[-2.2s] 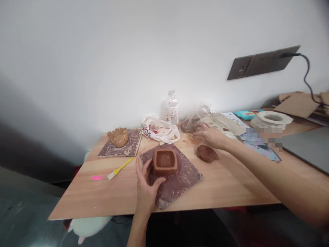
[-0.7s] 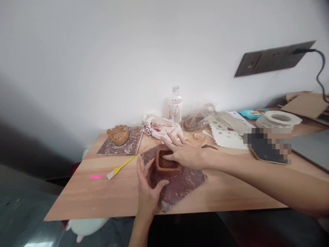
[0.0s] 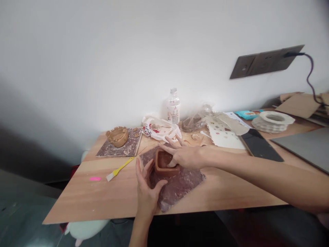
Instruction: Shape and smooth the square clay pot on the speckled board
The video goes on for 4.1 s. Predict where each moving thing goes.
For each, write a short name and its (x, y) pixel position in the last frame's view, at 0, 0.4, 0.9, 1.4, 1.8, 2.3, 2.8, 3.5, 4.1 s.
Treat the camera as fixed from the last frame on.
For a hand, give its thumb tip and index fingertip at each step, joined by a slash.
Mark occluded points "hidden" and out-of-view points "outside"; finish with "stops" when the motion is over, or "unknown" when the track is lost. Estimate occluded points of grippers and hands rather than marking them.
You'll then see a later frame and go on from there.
right hand: (182, 162)/(173, 172) (181, 160)/(172, 166) (175, 159)/(164, 160) (173, 160)/(164, 159) (177, 160)/(173, 161) (181, 160)/(178, 165) (180, 159)/(176, 167) (179, 161)/(174, 161) (205, 140)/(188, 135)

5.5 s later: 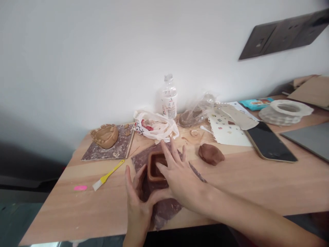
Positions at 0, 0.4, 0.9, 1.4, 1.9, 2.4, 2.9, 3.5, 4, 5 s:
right hand: (150, 202)/(158, 168) (138, 198)/(153, 171) (140, 193)/(155, 169) (149, 194)/(158, 185) (162, 205)/(161, 180) (171, 198)/(168, 182) (173, 198)/(170, 181) (169, 198)/(172, 172) (161, 194)/(167, 168) (161, 200)/(166, 170)

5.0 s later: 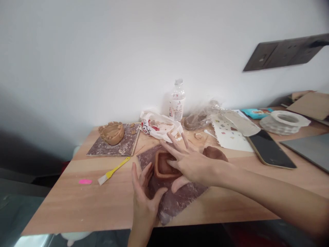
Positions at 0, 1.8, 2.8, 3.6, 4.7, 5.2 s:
right hand: (169, 195)/(172, 169) (164, 141)/(160, 173) (165, 141)/(155, 174) (179, 161)/(174, 167) (175, 147)/(167, 157) (179, 151)/(177, 161)

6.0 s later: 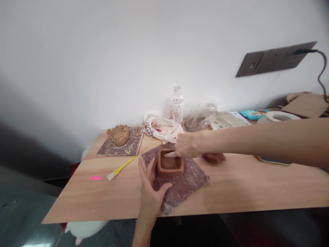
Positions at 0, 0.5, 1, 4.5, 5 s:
left hand: (169, 180)/(137, 159) (169, 180)/(137, 159) (169, 181)/(137, 159) (164, 171)/(139, 160) (165, 173)/(141, 159)
right hand: (183, 154)/(172, 159) (191, 153)/(181, 163) (195, 167)/(192, 171) unknown

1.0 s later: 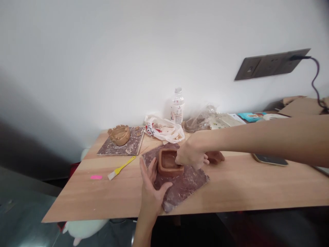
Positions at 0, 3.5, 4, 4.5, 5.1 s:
left hand: (169, 180)/(138, 159) (164, 171)/(140, 160) (165, 172)/(142, 158) (166, 174)/(143, 157) (167, 175)/(145, 158)

